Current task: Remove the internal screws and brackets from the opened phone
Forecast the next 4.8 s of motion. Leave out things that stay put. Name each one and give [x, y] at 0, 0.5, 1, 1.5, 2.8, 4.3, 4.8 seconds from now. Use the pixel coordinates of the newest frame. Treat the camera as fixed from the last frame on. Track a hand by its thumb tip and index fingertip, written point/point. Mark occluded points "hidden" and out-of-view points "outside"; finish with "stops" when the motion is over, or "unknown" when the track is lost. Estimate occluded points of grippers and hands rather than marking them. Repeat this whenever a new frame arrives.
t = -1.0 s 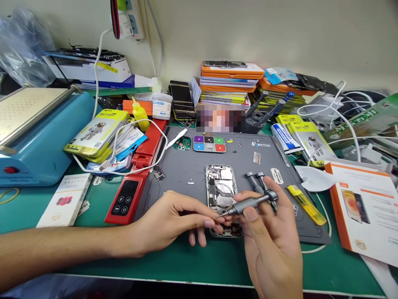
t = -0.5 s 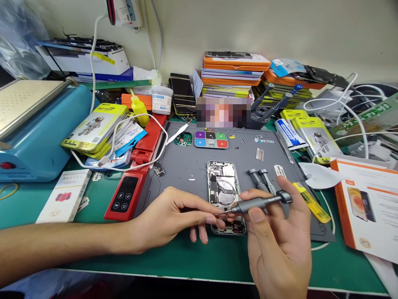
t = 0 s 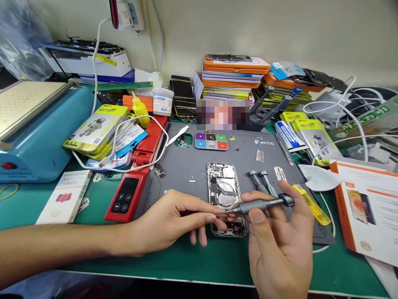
left hand: [219, 218]/[232, 217] [220, 219]/[230, 224] [219, 220]/[231, 227] [219, 220]/[232, 227] [221, 225]/[232, 229] [220, 223]/[231, 223] [219, 219]/[230, 224]
right hand: [257, 204]/[278, 181] [256, 203]/[275, 183] [256, 203]/[274, 180] [256, 203]/[273, 180] [254, 203]/[269, 178] stops

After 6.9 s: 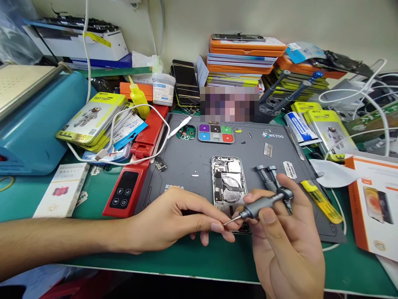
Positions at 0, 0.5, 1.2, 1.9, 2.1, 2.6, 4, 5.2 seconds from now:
left hand: [227, 226]/[239, 227] [228, 228]/[241, 229] [228, 229]/[240, 230] [231, 230]/[245, 232] [230, 231]/[245, 232] [231, 233]/[243, 234] [230, 230]/[244, 231] [230, 234]/[243, 234]

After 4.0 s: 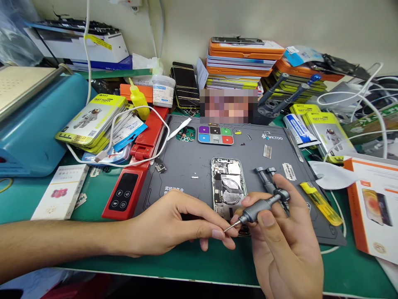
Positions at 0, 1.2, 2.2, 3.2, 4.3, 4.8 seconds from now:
left hand: [230, 232]/[243, 234] [229, 237]/[243, 236] [230, 234]/[244, 235] [229, 233]/[239, 233] [204, 220]/[220, 205] [204, 218]/[220, 203]
right hand: [263, 200]/[274, 174] [263, 201]/[275, 175] [264, 201]/[275, 175] [263, 201]/[273, 174] [242, 200]/[293, 179] [239, 200]/[278, 174]

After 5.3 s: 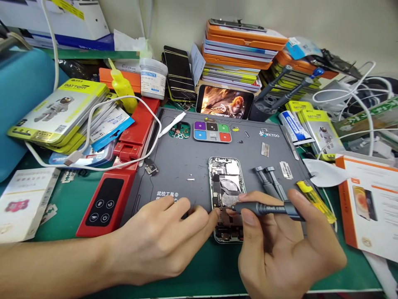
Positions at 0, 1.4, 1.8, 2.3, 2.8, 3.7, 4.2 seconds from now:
grey precision screwdriver: [266, 209] [255, 214] [254, 209] [253, 212] [253, 213] [292, 243] [282, 231]
left hand: [205, 229]/[219, 209] [206, 226]/[218, 209] [206, 228]/[218, 210] [206, 230]/[219, 211] [216, 241]/[223, 242] [227, 239]/[231, 243] [226, 237]/[234, 244]
right hand: [240, 206]/[282, 180] [253, 215]/[285, 207] [252, 213]/[282, 199] [249, 214]/[280, 203] [238, 212]/[284, 199] [270, 235]/[353, 223] [274, 231]/[335, 204]

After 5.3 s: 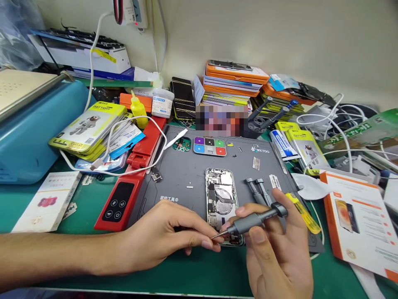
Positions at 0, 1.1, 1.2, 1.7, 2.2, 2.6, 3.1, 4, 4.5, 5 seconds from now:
grey precision screwdriver: [254, 220] [236, 210] [236, 209] [232, 212] [227, 214] [236, 219] [234, 226] [287, 234] stops
left hand: [216, 242]/[226, 242] [205, 266]/[197, 267] [205, 266]/[197, 267] [206, 267]/[197, 268] [209, 291]/[200, 281] [190, 189]/[185, 187] [189, 191]/[184, 192] [211, 231]/[208, 231] [209, 228]/[206, 236] [209, 228]/[205, 236]
right hand: [259, 220]/[276, 191] [225, 212]/[243, 187] [225, 212]/[241, 187] [236, 220]/[248, 206] [234, 219]/[246, 206] [239, 229]/[248, 213] [239, 230]/[248, 216] [263, 230]/[349, 231] [261, 230]/[343, 228] [265, 230]/[351, 228]

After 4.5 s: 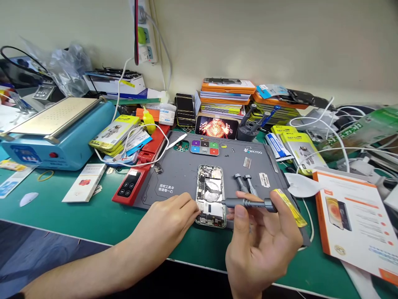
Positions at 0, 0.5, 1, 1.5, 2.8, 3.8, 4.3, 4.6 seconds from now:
grey precision screwdriver: [246, 203] [244, 202] [196, 193] [211, 190] [224, 199] [220, 199] stops
left hand: [196, 209]/[194, 216] [196, 209]/[193, 216] [187, 206]/[180, 216] [192, 188]/[179, 201] [194, 193]/[200, 204] [193, 198]/[200, 205] [192, 200]/[198, 210] [192, 200]/[199, 208]
right hand: [232, 205]/[276, 191] [233, 203]/[278, 189] [201, 203]/[193, 198] [216, 201]/[215, 188] [228, 194]/[238, 176] [227, 195]/[233, 178] stops

